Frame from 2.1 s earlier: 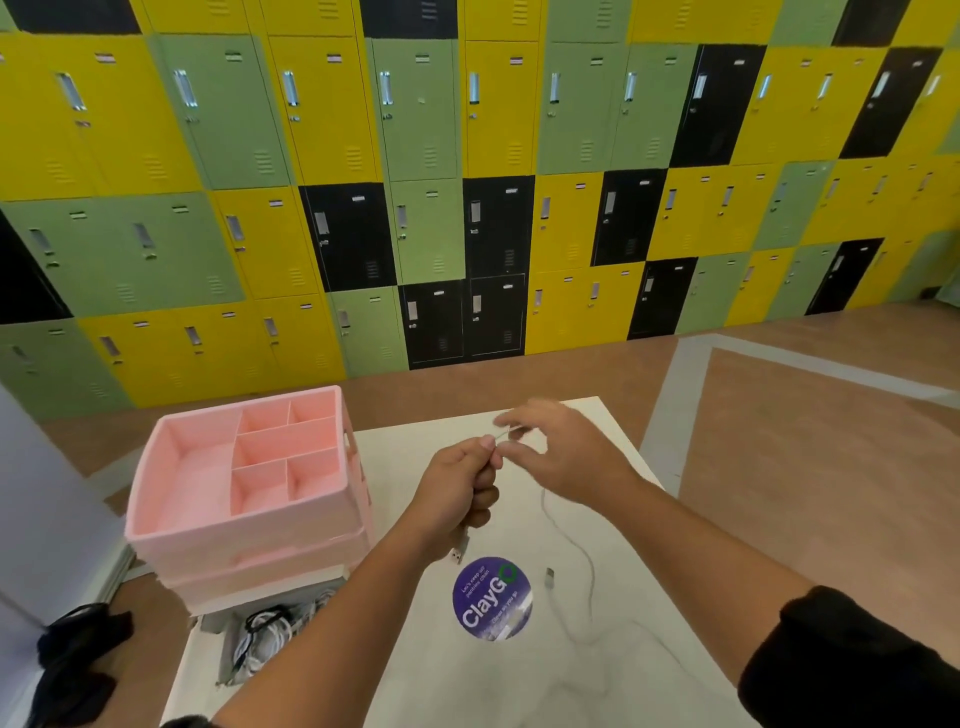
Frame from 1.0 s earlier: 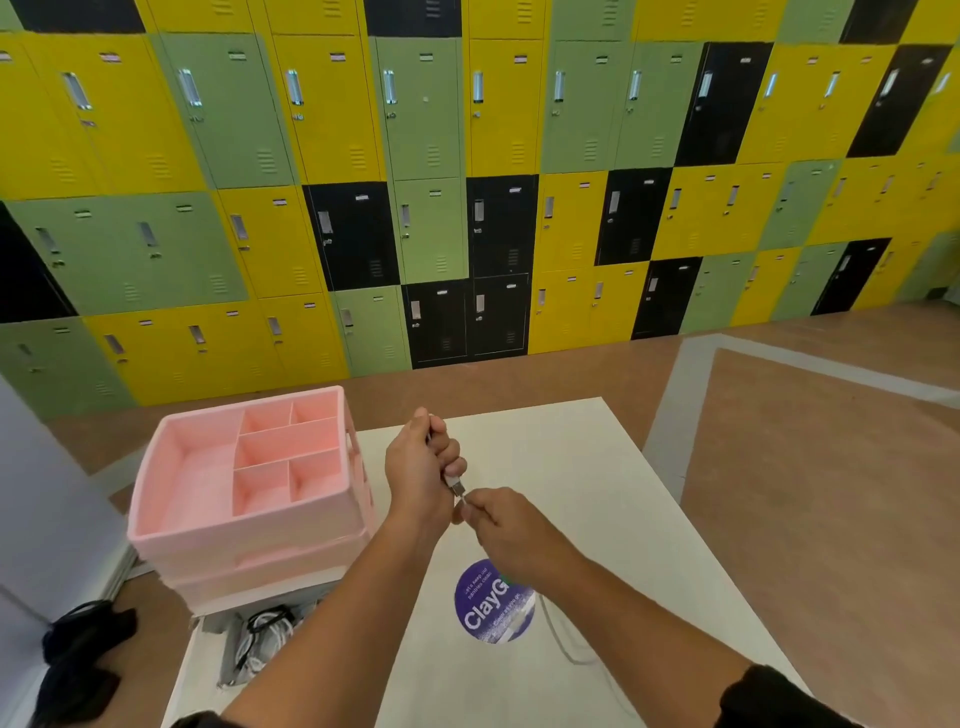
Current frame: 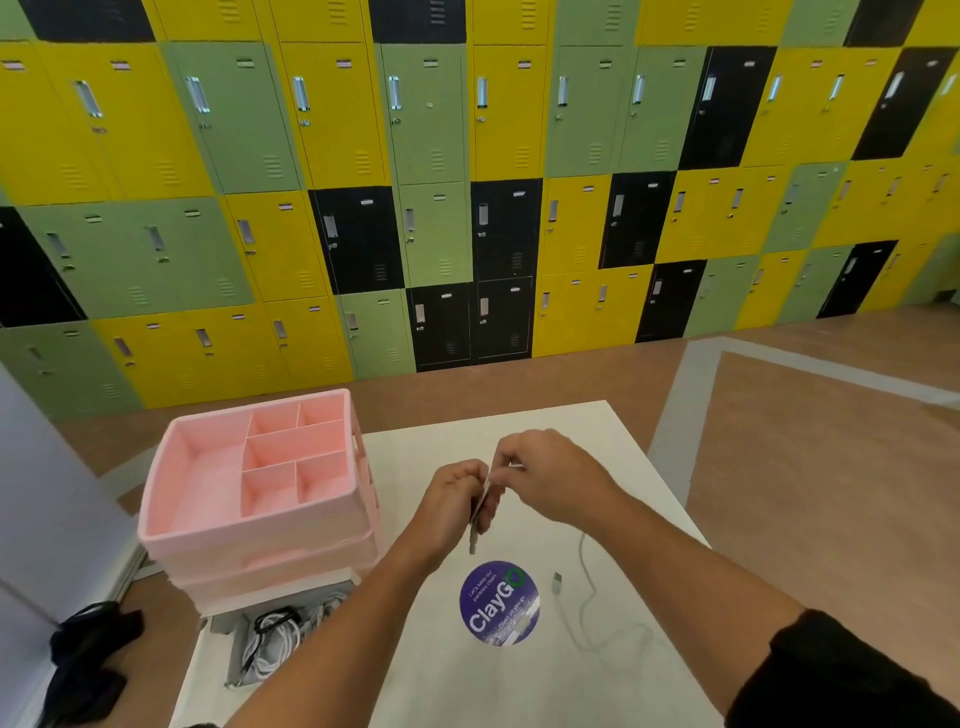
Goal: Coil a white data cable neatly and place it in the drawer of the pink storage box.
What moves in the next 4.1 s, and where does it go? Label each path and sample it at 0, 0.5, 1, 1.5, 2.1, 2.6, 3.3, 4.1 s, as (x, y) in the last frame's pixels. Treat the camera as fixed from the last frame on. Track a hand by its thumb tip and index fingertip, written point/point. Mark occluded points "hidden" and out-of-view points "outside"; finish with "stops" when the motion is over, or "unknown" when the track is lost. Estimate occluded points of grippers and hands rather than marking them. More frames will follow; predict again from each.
white USB data cable: (483, 498) (498, 501) (491, 456) (455, 525) (465, 504) (480, 503) (488, 492) (467, 465)
left hand: (475, 487)/(496, 501) (487, 462)/(507, 486) (459, 433)/(472, 449) (431, 461)/(459, 474) (458, 484)/(473, 497) (465, 473)/(474, 490) (466, 453)/(472, 476) (430, 440)/(455, 439)
right hand: (491, 466)/(497, 478) (495, 455)/(498, 468) (504, 458)/(490, 482) (459, 526)/(455, 554) (455, 475)/(462, 474) (469, 464)/(480, 487) (477, 449)/(470, 478) (476, 481)/(468, 514)

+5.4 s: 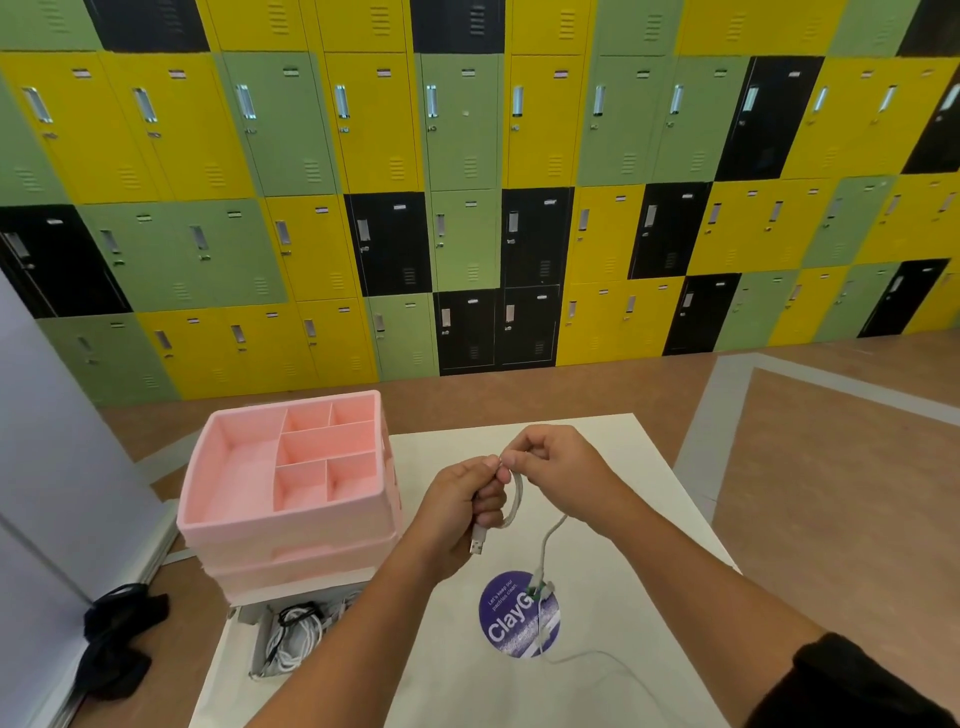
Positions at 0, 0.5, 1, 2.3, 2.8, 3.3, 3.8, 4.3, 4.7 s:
white USB data cable: (518, 494) (499, 477) (499, 477) (486, 479) (483, 483) (482, 471) (487, 470) (498, 475) (496, 478)
left hand: (492, 458)/(506, 478) (474, 448)/(487, 468) (475, 443)/(480, 461) (454, 444)/(471, 461) (452, 452)/(461, 467) (447, 452)/(456, 459) (454, 448)/(469, 451) (468, 450)/(486, 460) (468, 450)/(486, 467)
right hand: (505, 450)/(503, 462) (512, 462)/(497, 479) (537, 448)/(523, 456) (499, 583)/(504, 571) (498, 587)/(504, 566) (524, 498)/(527, 500) (535, 471)/(537, 468) (511, 483)/(494, 466) (495, 466)/(485, 491)

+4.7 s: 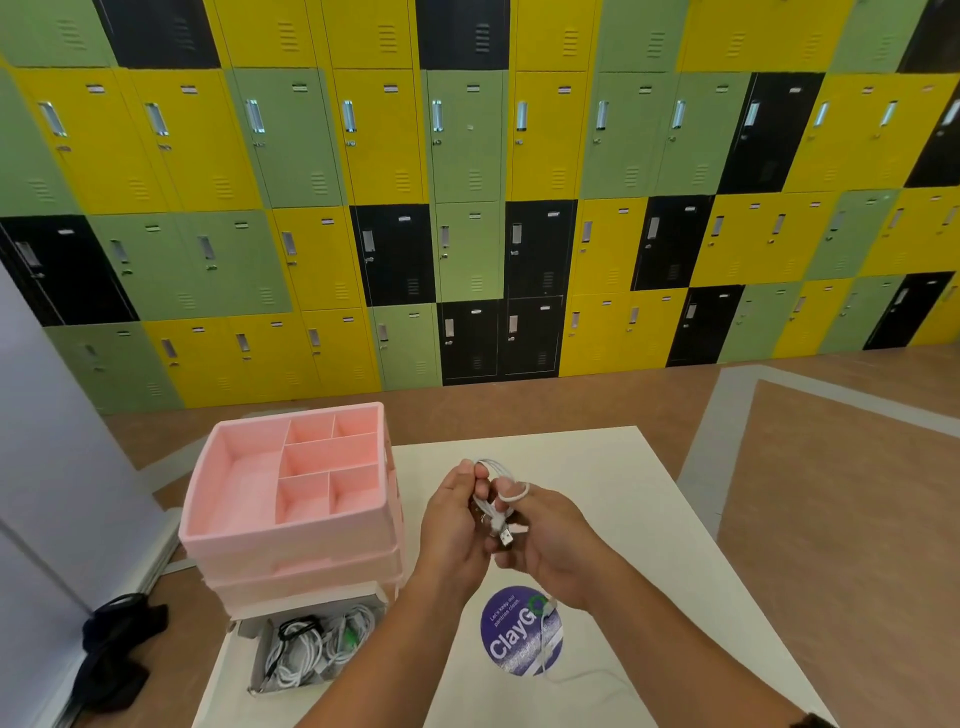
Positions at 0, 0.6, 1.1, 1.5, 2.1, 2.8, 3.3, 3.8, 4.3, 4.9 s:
white USB data cable: (498, 492) (509, 507) (488, 486) (498, 495) (502, 524) (494, 518) (493, 525) (489, 527) (502, 509) (500, 515)
left hand: (470, 463)/(489, 482) (492, 473)/(486, 518) (450, 459)/(452, 489) (464, 488)/(487, 497) (477, 488)/(503, 515) (496, 474)/(506, 502) (505, 481)/(512, 509) (484, 471)/(496, 497) (489, 447)/(510, 477) (493, 454)/(498, 482)
right hand: (497, 481)/(488, 506) (521, 514)/(510, 515) (518, 546)/(500, 545) (537, 503)/(511, 509) (515, 503)/(517, 532) (508, 502)/(504, 519) (504, 509)/(500, 519) (508, 489)/(504, 494) (505, 498)/(493, 497) (498, 488)/(483, 502)

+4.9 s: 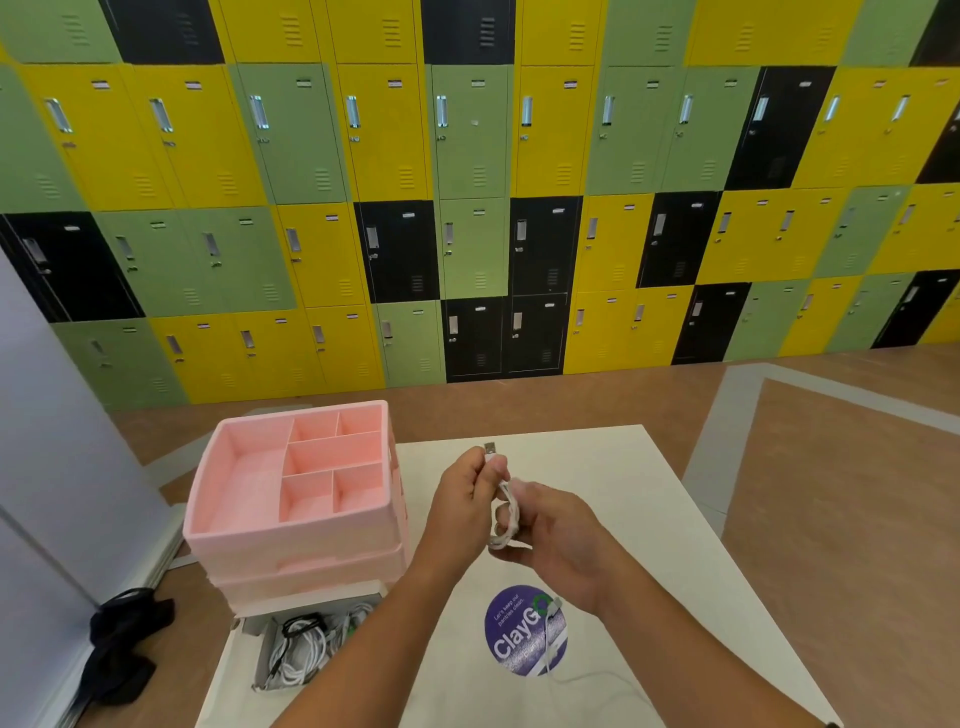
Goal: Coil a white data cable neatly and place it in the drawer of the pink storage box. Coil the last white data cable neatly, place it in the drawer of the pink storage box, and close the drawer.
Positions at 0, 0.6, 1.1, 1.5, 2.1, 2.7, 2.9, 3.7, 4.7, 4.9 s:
white USB data cable: (506, 516) (487, 504) (407, 523) (304, 614) (284, 647) (321, 638) (331, 635) (306, 653) stops
white USB data cable: (605, 672) (605, 672) (605, 672) (605, 672) (605, 672) (605, 672) (605, 672) (553, 658) (610, 656) (515, 511)
left hand: (498, 454)/(503, 482) (464, 450)/(484, 474) (419, 477)/(430, 482) (323, 599)/(330, 585) (298, 651)/(309, 636) (324, 641)/(341, 625) (337, 637)/(349, 625) (516, 641)/(539, 632) (512, 527)/(510, 565) (500, 495)/(506, 531)
right hand: (503, 488)/(488, 503) (503, 494)/(484, 496) (449, 493)/(435, 509) (364, 579)/(356, 590) (346, 651)/(329, 653) (381, 663)/(356, 640) (388, 663)/(363, 653) (549, 658)/(539, 670) (530, 520)/(520, 536) (531, 513)/(521, 532)

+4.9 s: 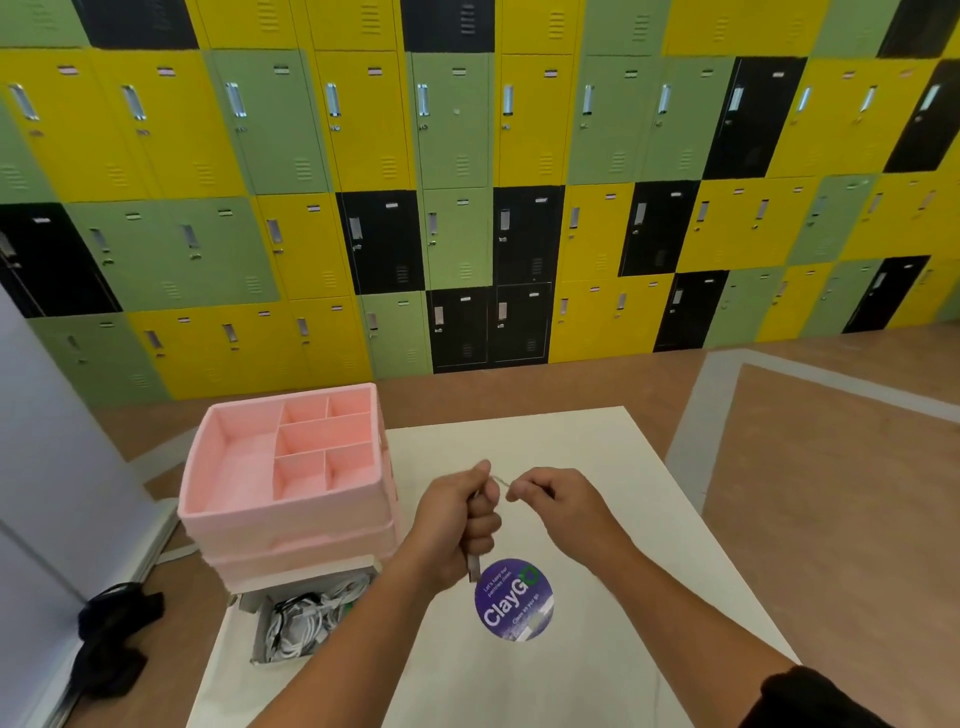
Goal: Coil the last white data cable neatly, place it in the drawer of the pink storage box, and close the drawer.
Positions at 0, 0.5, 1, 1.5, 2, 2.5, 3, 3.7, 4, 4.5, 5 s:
white USB data cable: (501, 482) (458, 523) (490, 491) (586, 543) (496, 481) (461, 499) (491, 478) (555, 544) (486, 497) (476, 497) (497, 487)
left hand: (487, 466)/(493, 498) (442, 451)/(450, 459) (493, 472)/(512, 496) (491, 473)/(498, 499) (485, 465)/(488, 483) (446, 446)/(475, 455) (488, 472)/(507, 488) (493, 456)/(510, 491) (467, 439)/(490, 444) (473, 476)/(491, 506) (487, 465)/(489, 482)
right hand: (517, 482)/(507, 500) (465, 536)/(458, 555) (500, 463)/(505, 474) (498, 461)/(496, 472) (509, 457)/(498, 476) (474, 530)/(469, 550) (504, 455)/(500, 464) (509, 454)/(507, 475) (498, 477)/(489, 502) (487, 470)/(489, 490) (494, 462)/(498, 480)

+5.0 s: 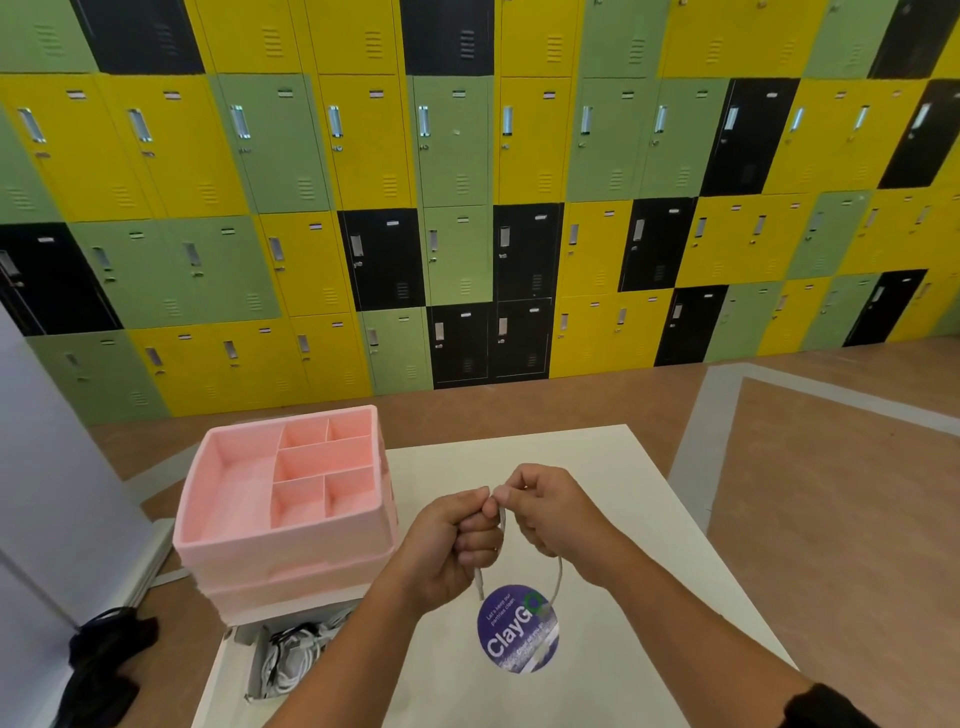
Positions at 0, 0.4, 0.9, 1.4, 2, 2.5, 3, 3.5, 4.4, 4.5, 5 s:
white USB data cable: (501, 518) (495, 506) (475, 499) (495, 507) (462, 491) (463, 498) (476, 491) (483, 527) (499, 502) stops
left hand: (489, 492)/(492, 511) (473, 472)/(487, 504) (452, 466)/(460, 485) (476, 471)/(497, 502) (428, 455)/(449, 475) (428, 465)/(444, 479) (446, 465)/(463, 475) (458, 492)/(477, 532) (480, 480)/(488, 511) (479, 481)/(487, 512) (487, 481)/(495, 515)
right hand: (497, 489)/(501, 507) (510, 489)/(503, 508) (508, 498)/(496, 504) (502, 496)/(479, 513) (504, 609)/(504, 593) (489, 570)/(493, 571) (475, 523)/(477, 531) (503, 512)/(505, 538) (528, 485)/(521, 482) (526, 490)/(519, 488) (510, 504)/(506, 500)

